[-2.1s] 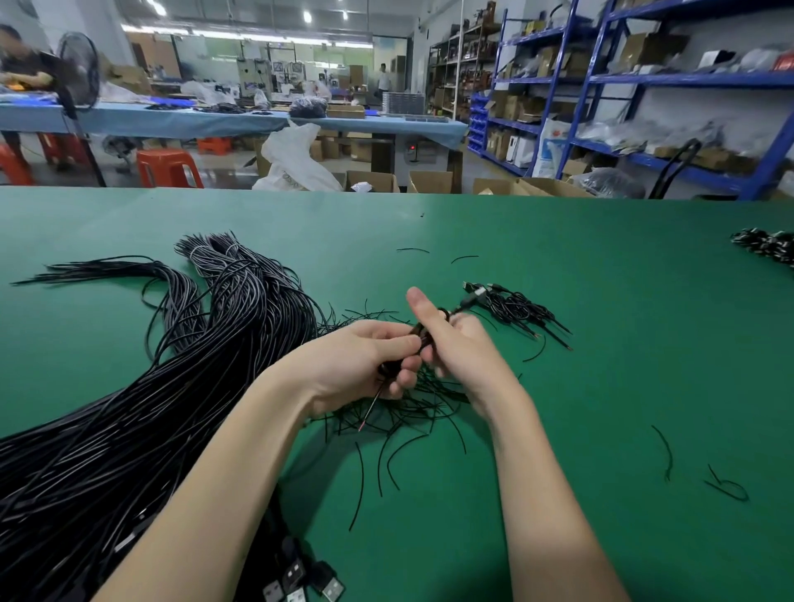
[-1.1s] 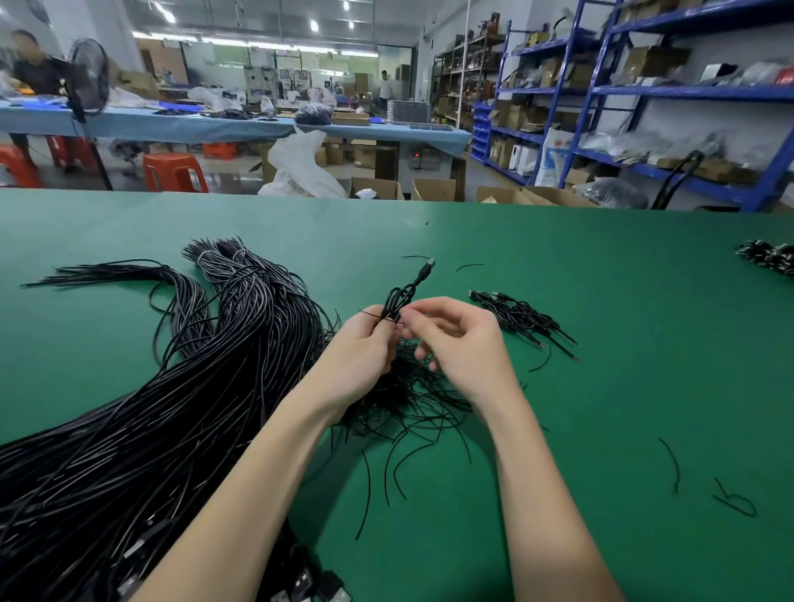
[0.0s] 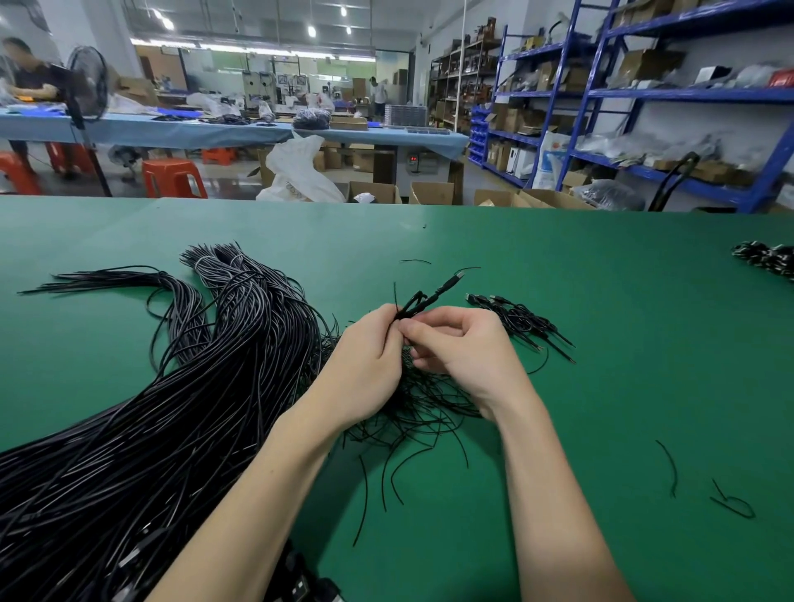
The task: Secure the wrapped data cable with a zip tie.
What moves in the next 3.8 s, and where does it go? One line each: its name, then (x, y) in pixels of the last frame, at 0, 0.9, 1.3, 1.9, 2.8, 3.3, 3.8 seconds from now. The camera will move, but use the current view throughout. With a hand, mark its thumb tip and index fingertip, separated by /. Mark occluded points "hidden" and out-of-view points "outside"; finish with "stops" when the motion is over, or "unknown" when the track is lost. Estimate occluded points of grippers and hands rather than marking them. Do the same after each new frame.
black USB data cable: (404, 313) (400, 313) (402, 314) (399, 313) (417, 332) (397, 321) (395, 308)
thin black twist tie: (397, 307) (380, 303) (384, 303) (400, 311) (401, 328) (405, 317) (400, 309)
left hand: (396, 317)/(393, 345) (390, 300)/(388, 312) (388, 303)/(382, 324) (395, 300)/(387, 320) (406, 339)/(385, 348) (404, 324)/(398, 324) (398, 317)/(387, 317)
right hand: (400, 325)/(407, 329) (398, 329)/(403, 327) (400, 330)/(399, 335) (411, 324)/(417, 311) (407, 329)/(435, 343) (408, 323)/(419, 314) (403, 307)/(402, 312)

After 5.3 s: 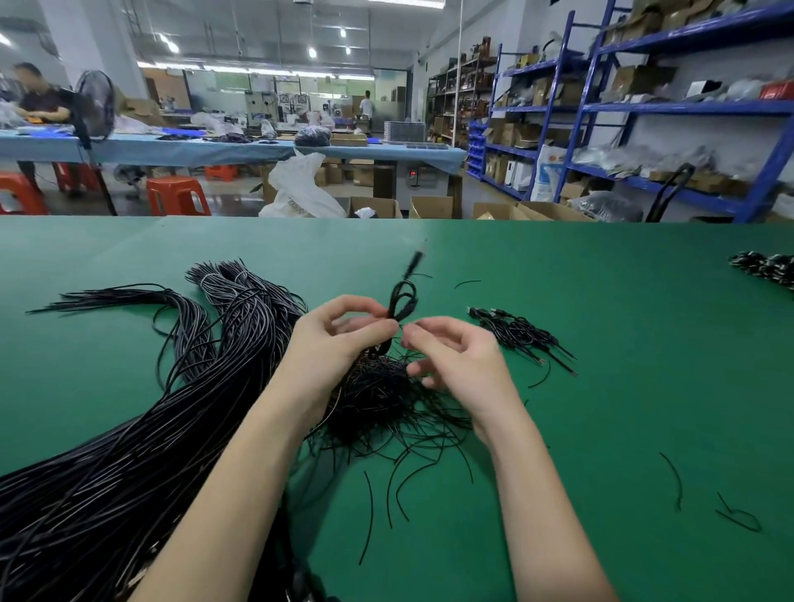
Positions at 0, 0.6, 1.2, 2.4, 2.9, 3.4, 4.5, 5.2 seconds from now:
black USB data cable: (396, 315) (403, 319) (383, 326) (397, 351) (382, 342) (378, 343) (385, 353) (381, 352)
thin black twist tie: (399, 326) (405, 329) (388, 330) (403, 352) (390, 346) (385, 348) (393, 360) (386, 363)
left hand: (398, 330)/(390, 315) (412, 341)/(387, 326) (391, 332)/(383, 335) (413, 364)/(408, 366) (392, 347)/(392, 355) (390, 347)/(389, 355) (395, 362)/(388, 371) (387, 364)/(388, 370)
right hand: (407, 329)/(405, 329) (406, 332)/(406, 334) (390, 331)/(398, 337) (406, 349)/(411, 355) (396, 357)/(397, 345) (391, 356)/(390, 347) (400, 375)/(398, 354) (385, 371)/(392, 355)

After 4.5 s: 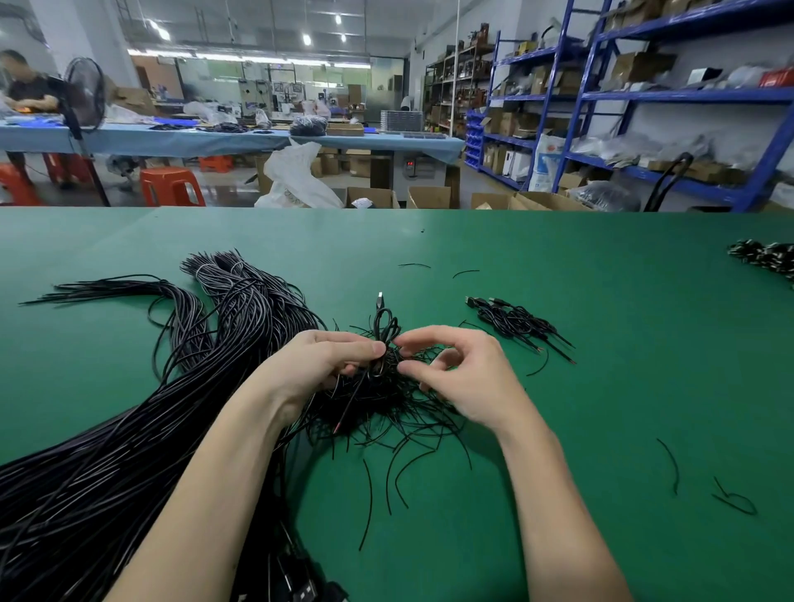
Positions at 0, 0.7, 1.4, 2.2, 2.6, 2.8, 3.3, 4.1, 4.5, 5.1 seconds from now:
black USB data cable: (383, 341) (377, 340) (370, 331) (383, 334) (378, 339) (380, 337) (397, 327) (479, 320) (474, 311) (494, 310)
left hand: (393, 350)/(386, 359) (385, 352)/(386, 359) (380, 337)/(379, 345) (383, 345)/(381, 345) (393, 353)/(393, 358) (387, 348)/(393, 357) (395, 342)/(388, 340) (392, 365)/(392, 340) (398, 363)/(404, 346) (398, 368)/(404, 353)
right hand: (399, 364)/(396, 342) (383, 360)/(391, 343) (385, 334)/(385, 335) (386, 345)/(381, 355) (386, 352)/(389, 346) (388, 347)/(390, 342) (396, 344)/(399, 350) (464, 320)/(480, 317) (472, 317)/(468, 309) (491, 339)/(489, 317)

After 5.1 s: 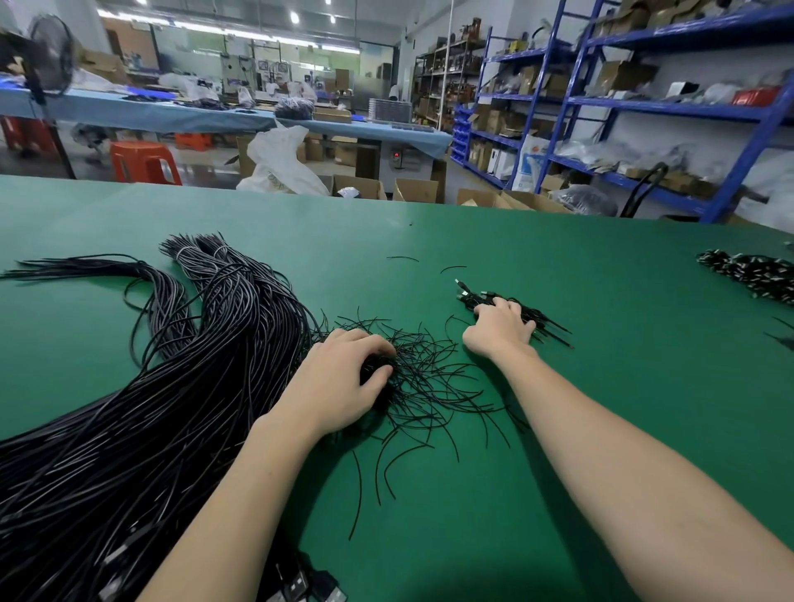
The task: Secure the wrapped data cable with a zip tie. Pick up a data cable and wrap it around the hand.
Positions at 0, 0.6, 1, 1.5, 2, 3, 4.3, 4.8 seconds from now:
black USB data cable: hidden hidden hidden hidden hidden (351, 326) (406, 288) (384, 341)
left hand: (390, 361)/(396, 346) (384, 359)/(388, 345) (371, 352)/(366, 341) (321, 354)/(302, 349) (337, 354)/(320, 362) (362, 333)/(360, 342) (371, 324)/(374, 346) (362, 322)/(367, 299)
right hand: (479, 335)/(477, 313) (397, 339)/(396, 334) (398, 352)/(395, 339) (373, 362)/(365, 353) (363, 370)/(359, 357) (376, 310)/(354, 330) (452, 281)/(435, 281) (378, 330)/(371, 339)

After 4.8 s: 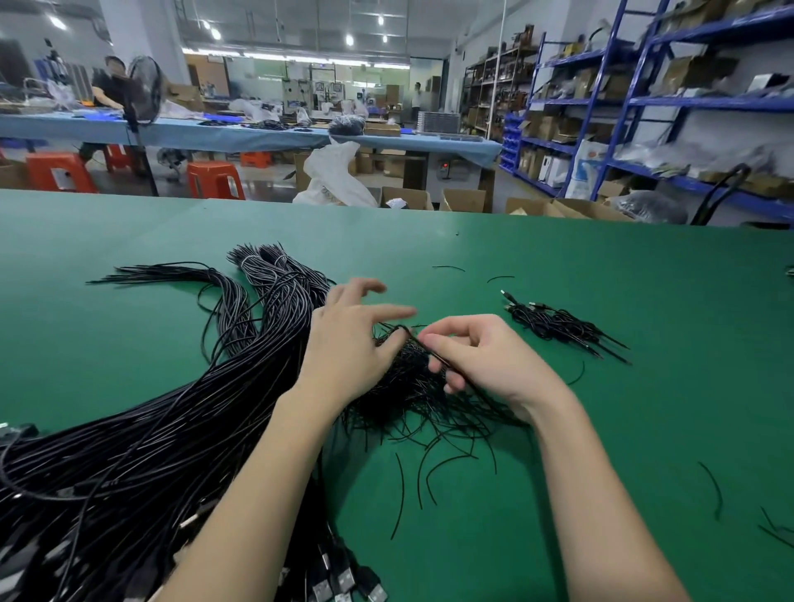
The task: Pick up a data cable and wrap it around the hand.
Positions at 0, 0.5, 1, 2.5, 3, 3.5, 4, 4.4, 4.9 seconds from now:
black USB data cable: (428, 348) (392, 330) (380, 351) (408, 338) (397, 341) (409, 352) (394, 326) (408, 393) (403, 334)
left hand: (408, 328)/(413, 306) (379, 266)/(429, 294) (354, 256)/(441, 285) (422, 298)/(465, 331) (389, 269)/(469, 297) (426, 311)/(444, 349) (370, 264)/(438, 276) (449, 346)/(455, 410) (395, 278)/(440, 303)
right hand: (422, 337)/(416, 345) (398, 331)/(394, 351) (395, 375)/(397, 410) (426, 330)/(413, 331) (397, 368)/(408, 406) (423, 321)/(423, 344) (407, 331)/(398, 358) (428, 365)/(440, 382) (408, 343)/(411, 350)

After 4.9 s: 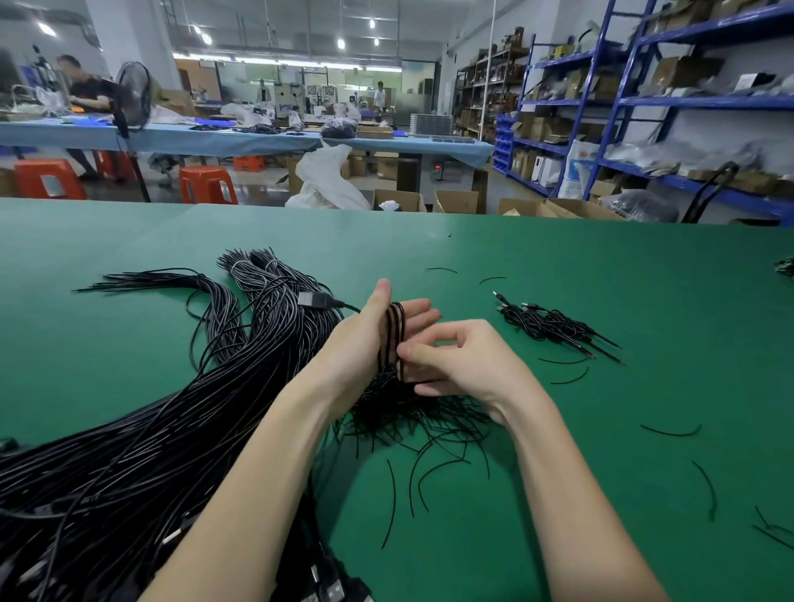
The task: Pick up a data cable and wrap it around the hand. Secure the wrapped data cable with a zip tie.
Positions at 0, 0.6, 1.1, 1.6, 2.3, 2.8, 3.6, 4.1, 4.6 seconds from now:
black USB data cable: (393, 338) (409, 356) (410, 384) (393, 383) (387, 377) (415, 363) (432, 359) (438, 374) (436, 364)
left hand: (384, 282)/(430, 306) (430, 308)/(455, 347) (458, 362)/(455, 384) (443, 352)/(425, 391) (432, 336)/(414, 373) (443, 363)/(421, 391) (433, 327)/(431, 364) (438, 343)/(449, 373) (433, 326)/(429, 356)
right hand: (399, 347)/(402, 354) (437, 318)/(421, 275) (409, 311)/(413, 304) (440, 366)/(429, 356) (433, 339)/(423, 335) (406, 329)/(411, 348) (421, 313)/(422, 348) (416, 322)/(424, 347) (438, 305)/(435, 331)

